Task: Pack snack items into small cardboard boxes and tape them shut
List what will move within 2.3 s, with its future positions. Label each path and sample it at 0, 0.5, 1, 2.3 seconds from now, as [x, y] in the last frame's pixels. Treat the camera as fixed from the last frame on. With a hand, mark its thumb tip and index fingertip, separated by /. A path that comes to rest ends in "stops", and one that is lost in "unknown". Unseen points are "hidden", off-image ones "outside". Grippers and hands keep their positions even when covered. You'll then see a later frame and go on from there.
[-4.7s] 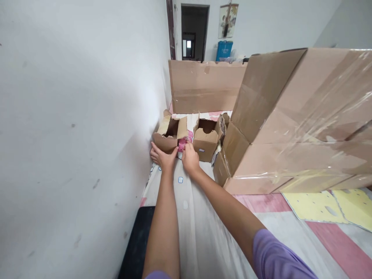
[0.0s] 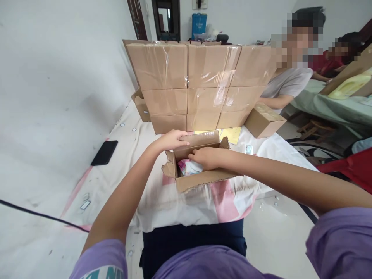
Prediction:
small brown cardboard box: [201, 164] [201, 167] [197, 171] [204, 174]
pink and teal soft packet: [192, 167] [192, 168] hidden [204, 169]
left hand: [190, 144]/[192, 140] [191, 144]/[190, 143] [188, 141]/[186, 142] [164, 165]/[172, 142]
right hand: [203, 167]/[192, 161] [202, 172]/[202, 168] unknown

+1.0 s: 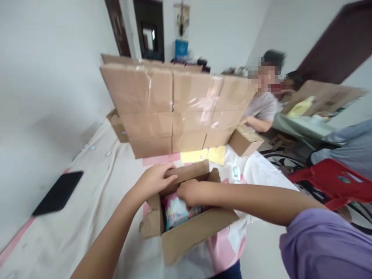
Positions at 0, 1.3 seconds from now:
small brown cardboard box: [189, 213] [197, 216]
left hand: [177, 172]/[174, 173] [145, 227]/[156, 178]

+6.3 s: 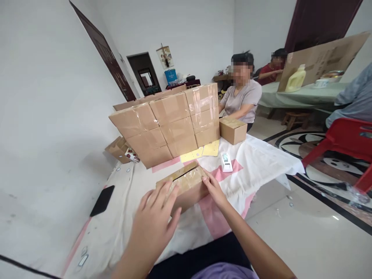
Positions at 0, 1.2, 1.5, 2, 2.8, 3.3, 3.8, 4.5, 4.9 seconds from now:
small brown cardboard box: [185, 187] [173, 175] stops
left hand: [180, 202]/[182, 182] [202, 184]/[209, 173] [230, 180]/[222, 163] [230, 165]/[222, 152] [229, 164]/[222, 152] [227, 166]/[224, 154] [229, 168]/[225, 151] [228, 165]/[221, 154] [227, 163]/[221, 155]
right hand: [203, 176]/[200, 168] [227, 149]/[227, 150] [228, 150]/[228, 150] [222, 150]/[223, 150] [228, 158]/[226, 157] [225, 159]/[221, 154] [227, 157]/[221, 158] [230, 159]/[229, 163] [226, 161]/[228, 160]

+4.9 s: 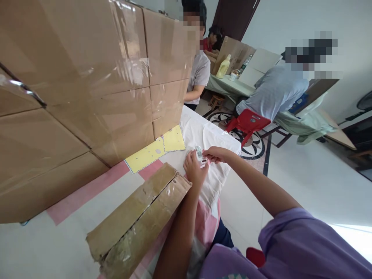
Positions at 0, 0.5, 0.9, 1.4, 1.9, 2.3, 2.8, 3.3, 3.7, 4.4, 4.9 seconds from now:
left hand: [206, 161]/[196, 151] [205, 161]/[195, 150] [205, 161]/[194, 150] [201, 160]/[202, 160] [198, 158]/[198, 157] [202, 158]/[198, 156] [202, 158]/[197, 157] [201, 157]/[194, 154] [202, 158]/[201, 165] [204, 153]/[204, 157] [205, 159]/[205, 164]
right hand: [203, 158]/[207, 157] [200, 161]/[206, 158] [199, 160]/[208, 156] [206, 156]/[206, 158] [208, 151]/[204, 147] [213, 151]/[211, 152] [214, 152]/[212, 153] [211, 157]/[208, 151] [211, 156]/[209, 152] [209, 159]/[205, 149] [204, 165]/[205, 145]

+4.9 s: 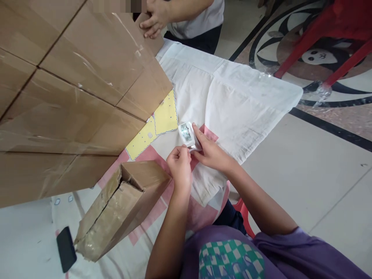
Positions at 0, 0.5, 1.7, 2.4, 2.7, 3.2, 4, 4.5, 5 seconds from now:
small brown cardboard box: [119, 208] [119, 208] [119, 208] [119, 208] [119, 208] [119, 208] [119, 208] [124, 203] [139, 198]
small white tape dispenser: [188, 136] [188, 136] [183, 143] stops
left hand: [188, 148]/[187, 156] [189, 154]/[188, 165] [183, 162]/[182, 161] [191, 156]/[182, 143] [189, 157]/[182, 143] [190, 155]/[183, 143] [181, 233]/[186, 232] [54, 220]/[71, 204] [92, 204]/[102, 188]
right hand: [195, 152]/[192, 122] [194, 151]/[191, 123] [189, 157]/[191, 163] [182, 157]/[184, 162] [186, 159]/[190, 166] [185, 159]/[190, 164] [99, 232]/[115, 227] [93, 237]/[93, 232] [88, 229]/[108, 181]

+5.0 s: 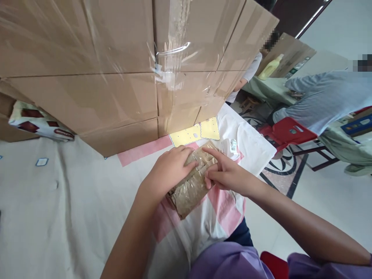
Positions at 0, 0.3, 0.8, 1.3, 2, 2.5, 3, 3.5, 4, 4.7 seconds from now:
small brown cardboard box: [192, 180] [192, 179] [193, 179] [195, 177] [193, 177] [191, 177] [190, 176] [192, 175] [196, 173] [196, 172]
left hand: [196, 159]/[197, 152] [199, 162]/[197, 154] [197, 165]/[193, 159] [197, 165]/[197, 151] [198, 164]/[194, 152] [196, 161]/[192, 159] [196, 159]/[191, 157] [199, 159]/[198, 155] [197, 168]/[204, 171] [203, 168]/[200, 176]
right hand: [207, 175]/[201, 149] [204, 173]/[200, 146] [210, 170]/[199, 149] [219, 186]/[206, 174] [217, 188]/[206, 178] [216, 186]/[206, 176] [214, 186]/[207, 176] [216, 184]/[209, 179] stops

